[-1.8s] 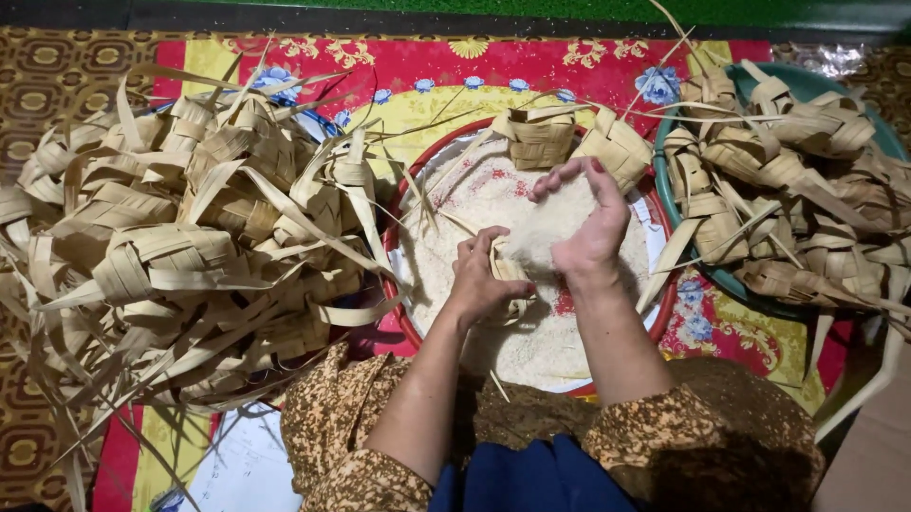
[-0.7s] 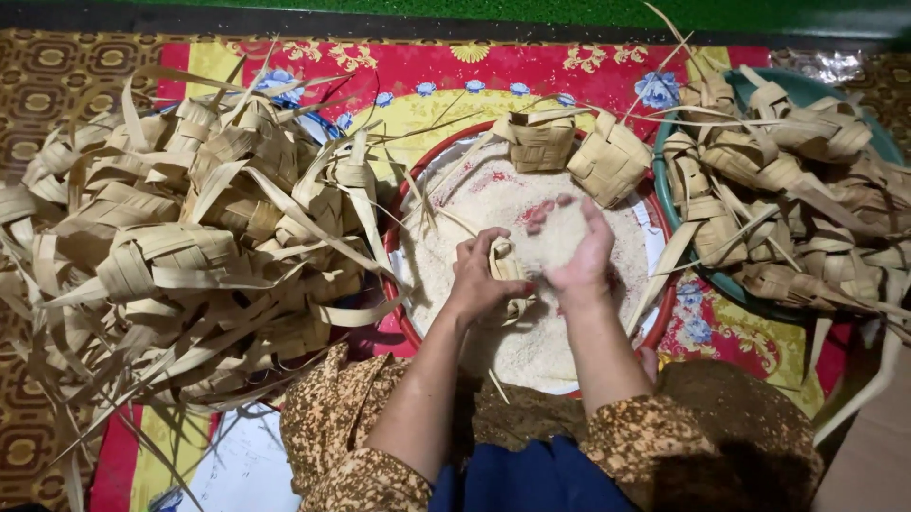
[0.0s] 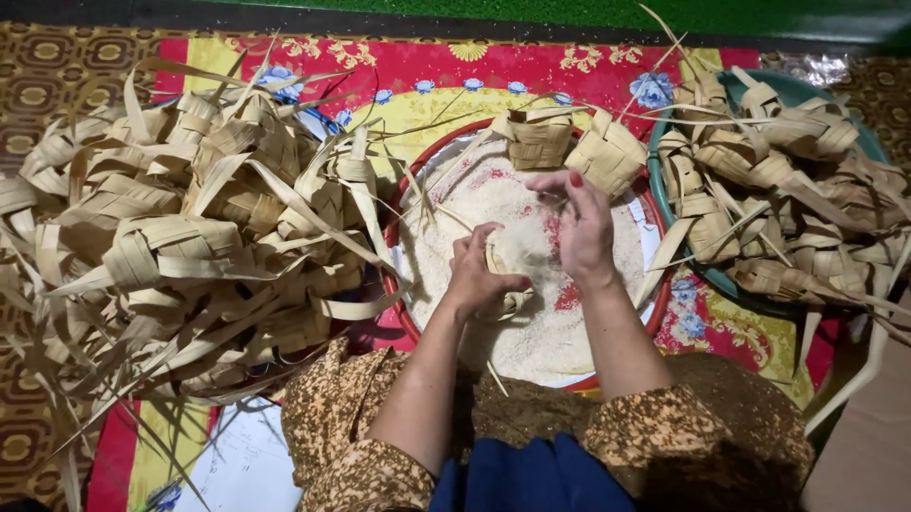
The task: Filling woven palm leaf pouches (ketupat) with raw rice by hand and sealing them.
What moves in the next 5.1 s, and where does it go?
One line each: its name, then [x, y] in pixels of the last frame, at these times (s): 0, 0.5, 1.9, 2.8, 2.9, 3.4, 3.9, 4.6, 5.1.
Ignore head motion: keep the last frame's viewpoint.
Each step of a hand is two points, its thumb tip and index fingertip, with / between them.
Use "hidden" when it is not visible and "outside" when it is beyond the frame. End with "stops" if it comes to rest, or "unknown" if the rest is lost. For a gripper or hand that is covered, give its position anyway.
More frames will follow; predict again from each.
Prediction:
woven palm leaf pouch (ketupat): [504, 273] [496, 276] [522, 262] [522, 251] [529, 247] [543, 248] [541, 255] [527, 249] [527, 247]
left hand: [530, 286]/[502, 230] [516, 283]/[491, 231] [532, 275]/[524, 233] [518, 260]/[520, 229] [522, 261]/[528, 227] [528, 254]/[543, 223] [537, 259]/[548, 227] [523, 269]/[523, 211] [534, 270]/[530, 218]
right hand: [578, 173]/[538, 187] [542, 258]/[527, 242] [524, 297]/[521, 270] [532, 294]/[530, 268] [532, 293]/[527, 261] [547, 289]/[537, 268] [556, 287]/[544, 279] [560, 288]/[542, 266] [550, 291]/[539, 279]

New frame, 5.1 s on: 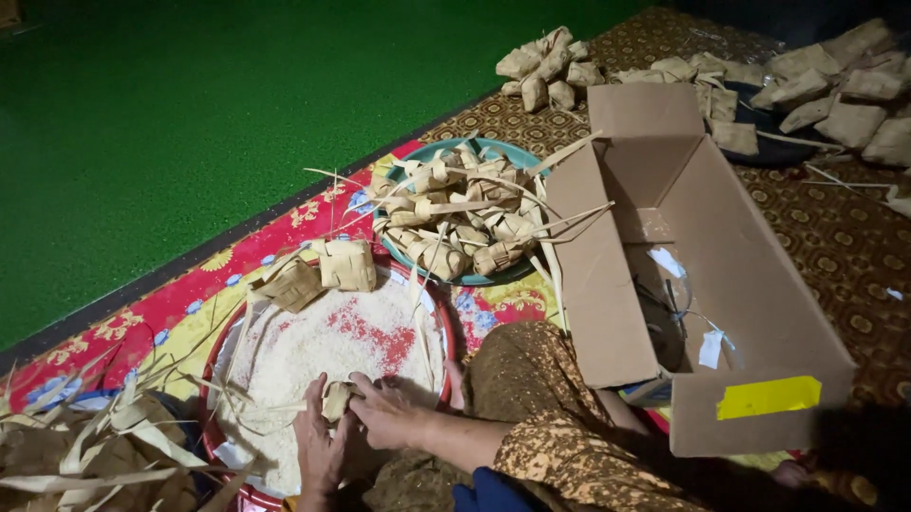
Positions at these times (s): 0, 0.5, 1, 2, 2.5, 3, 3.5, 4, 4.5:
woven palm leaf pouch (ketupat): [337, 401] [325, 412] [349, 406] [339, 387] [331, 396] [326, 422] [337, 445] [351, 443] [348, 438]
left hand: [352, 415]/[324, 378] [325, 407]/[293, 383] [275, 410]/[251, 404] [350, 409]/[311, 382] [345, 415]/[301, 389] [369, 433]/[307, 417] [332, 435]/[317, 426] [379, 454]/[335, 432] [378, 450]/[341, 426]
right hand: [383, 420]/[369, 417] [369, 425]/[358, 426] [363, 429]/[354, 406] [358, 403]/[349, 386] [353, 419]/[347, 414] [359, 453]/[330, 427] [347, 469]/[338, 443] [365, 478]/[343, 423] [384, 463]/[342, 416]

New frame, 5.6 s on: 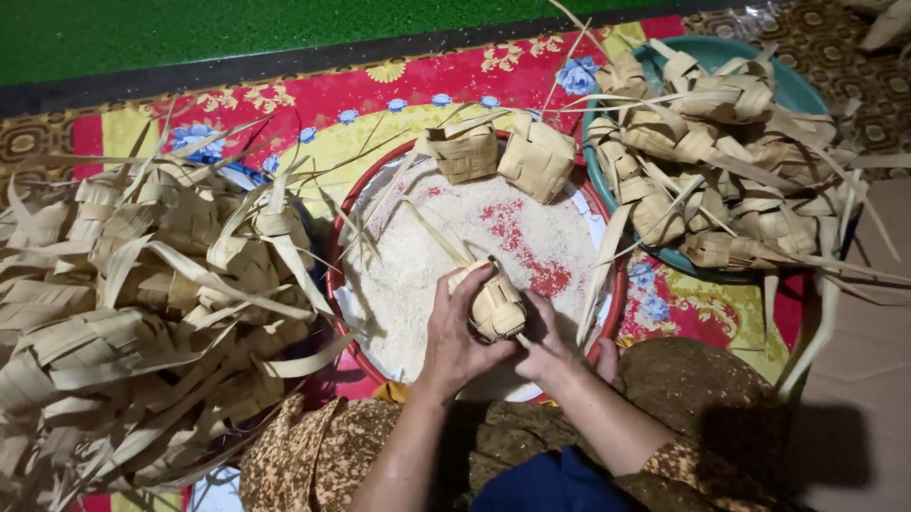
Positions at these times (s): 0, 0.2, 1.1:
woven palm leaf pouch (ketupat): [492, 302] [489, 303] [571, 237]
left hand: [520, 342]/[490, 268] [514, 340]/[483, 268] [483, 343]/[463, 270]
right hand: [566, 300]/[519, 288] [511, 282]/[507, 292] [576, 248]/[581, 206]

